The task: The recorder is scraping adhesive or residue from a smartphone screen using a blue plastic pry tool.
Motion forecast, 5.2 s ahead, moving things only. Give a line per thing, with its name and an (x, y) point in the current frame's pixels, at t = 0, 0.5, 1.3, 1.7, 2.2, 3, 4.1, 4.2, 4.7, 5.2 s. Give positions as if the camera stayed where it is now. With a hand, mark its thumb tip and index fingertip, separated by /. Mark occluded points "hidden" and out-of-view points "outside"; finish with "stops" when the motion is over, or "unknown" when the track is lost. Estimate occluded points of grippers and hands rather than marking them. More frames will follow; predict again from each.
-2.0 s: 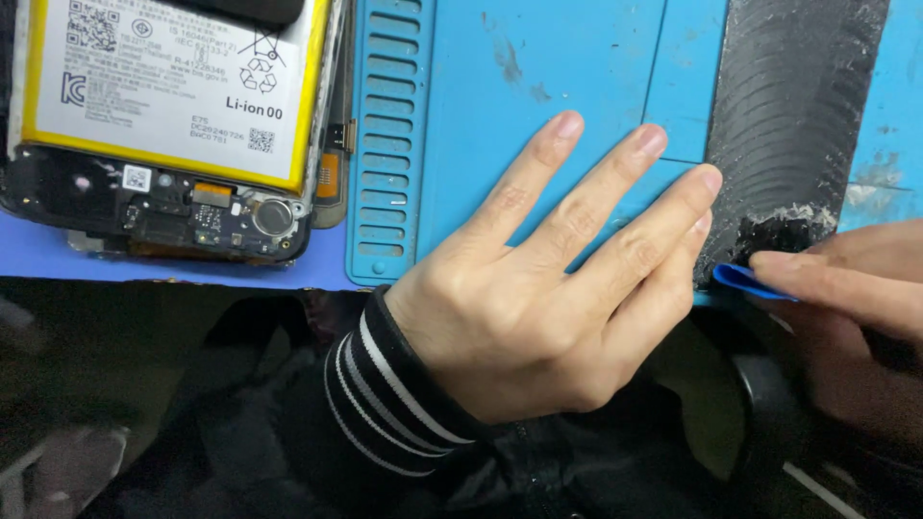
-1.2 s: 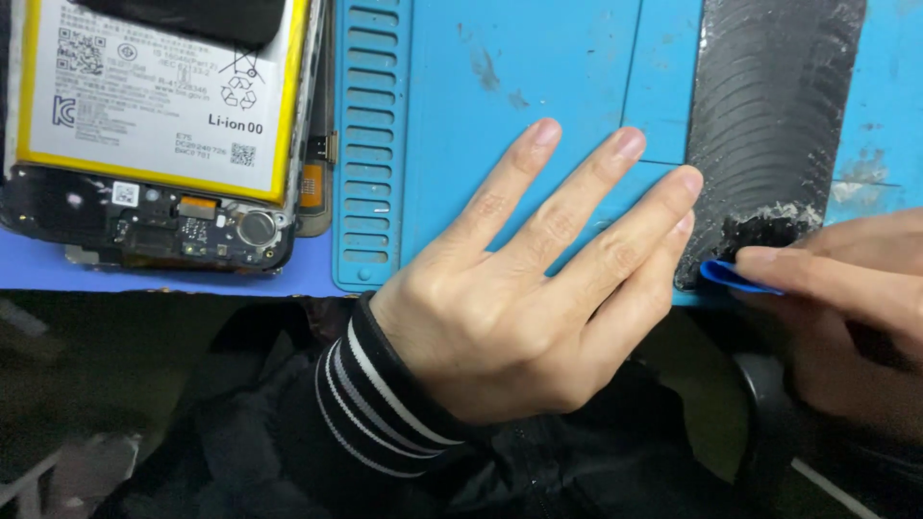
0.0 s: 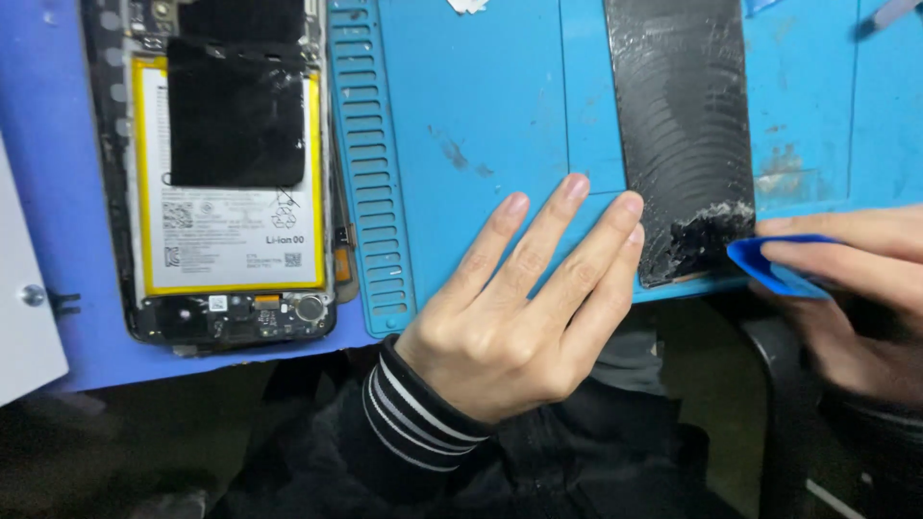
blue plastic pry tool: (776, 265) (725, 293) (733, 283) (734, 282) (737, 286) (724, 282) (723, 289) (694, 286) (696, 286) (709, 285)
left hand: (609, 256)/(631, 224) (617, 254)/(632, 218) (605, 271)/(634, 233) (607, 274)/(631, 235) (609, 269)/(630, 233) (604, 267)/(626, 231) (609, 271)/(626, 224) (605, 271)/(626, 226) stops
right hand: (782, 284)/(771, 259) (735, 342)/(713, 274) (758, 331)/(731, 286) (752, 336)/(717, 284) (741, 314)/(720, 280) (727, 292)/(712, 270) (722, 306)/(709, 284) (716, 317)/(695, 290) (703, 315)/(691, 287) (711, 318)/(692, 278)

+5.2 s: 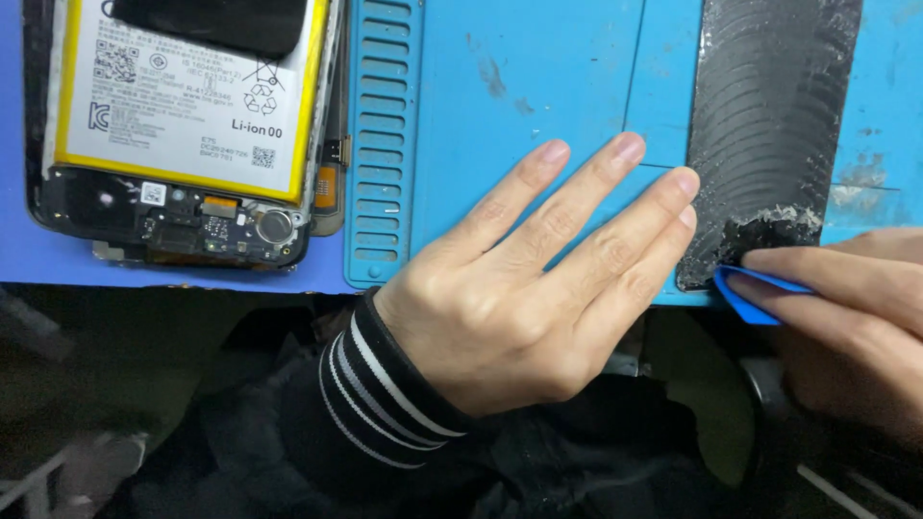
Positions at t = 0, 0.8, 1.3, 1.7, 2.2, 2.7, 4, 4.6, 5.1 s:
blue plastic pry tool: (754, 293) (740, 292) (761, 297) (725, 288) (723, 291) (723, 283) (746, 296) (732, 298) (749, 301)
right hand: (749, 330)/(737, 282) (749, 342)/(727, 289) (749, 330)/(745, 291) (741, 341)/(725, 291) (734, 336)/(722, 295) (734, 310)/(715, 284) (743, 342)/(722, 295) (738, 331)/(720, 295) (739, 325)/(731, 291)

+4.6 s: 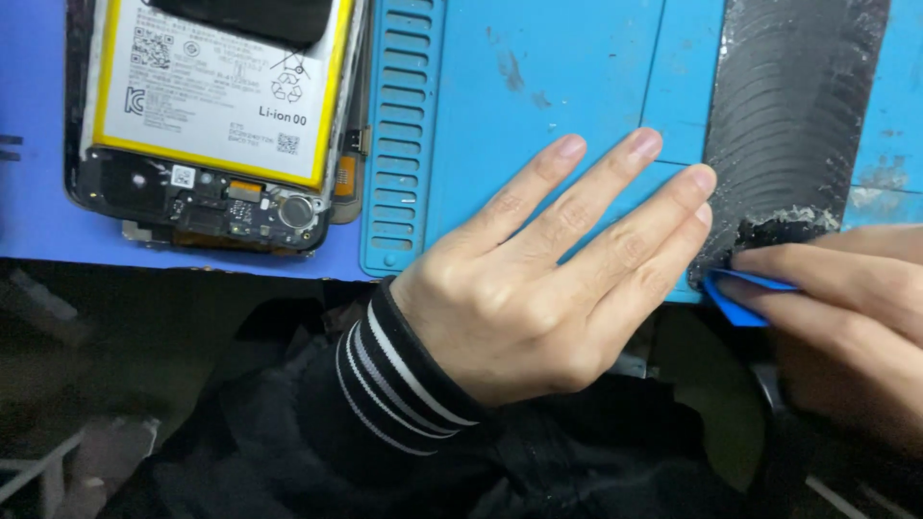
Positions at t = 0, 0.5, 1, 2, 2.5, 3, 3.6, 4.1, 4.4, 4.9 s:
blue plastic pry tool: (743, 294) (760, 297) (776, 306) (712, 297) (722, 292) (721, 302) (719, 300) (723, 298) (731, 299) (712, 291)
right hand: (748, 328)/(732, 291) (749, 322)/(742, 288) (785, 338)/(748, 289) (731, 342)/(713, 295) (731, 322)/(718, 293) (730, 333)/(717, 298) (738, 344)/(714, 292) (743, 350)/(724, 286) (738, 331)/(725, 290) (731, 331)/(714, 286)

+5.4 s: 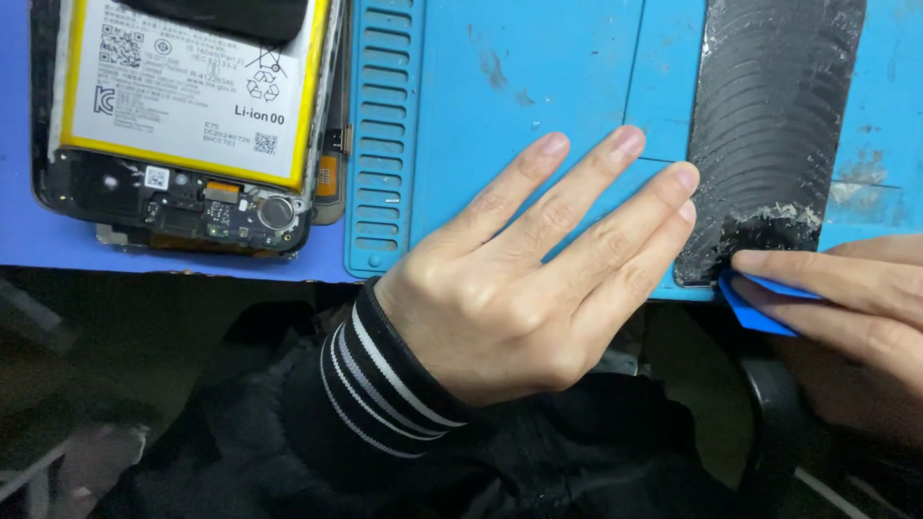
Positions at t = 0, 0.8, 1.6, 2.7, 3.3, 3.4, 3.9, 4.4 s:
blue plastic pry tool: (760, 303) (736, 296) (709, 292) (745, 299) (736, 296) (717, 294) (718, 286) (785, 295)
right hand: (752, 321)/(758, 299) (734, 305)/(745, 290) (716, 312)/(720, 290) (732, 301)/(730, 290) (731, 312)/(719, 282) (724, 320)/(720, 288) (720, 306)/(717, 282) (771, 312)/(769, 288)

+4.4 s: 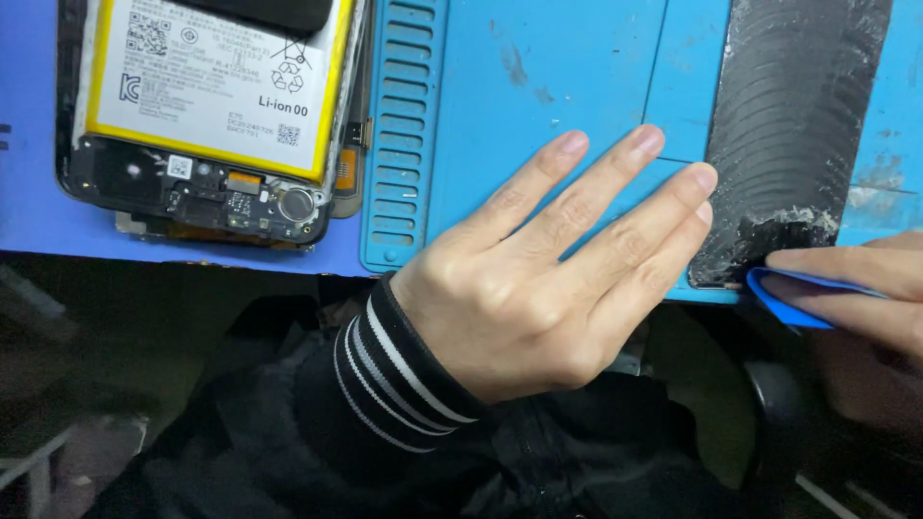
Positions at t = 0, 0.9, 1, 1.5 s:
blue plastic pry tool: (798, 296) (857, 282) (897, 260) (814, 287)
left hand: (662, 245)/(697, 204) (669, 249)/(711, 217) (669, 242)/(710, 215) (680, 256)/(721, 232)
right hand: (783, 313)/(781, 288) (827, 302)/(834, 263) (850, 286)/(854, 251) (782, 312)/(794, 285)

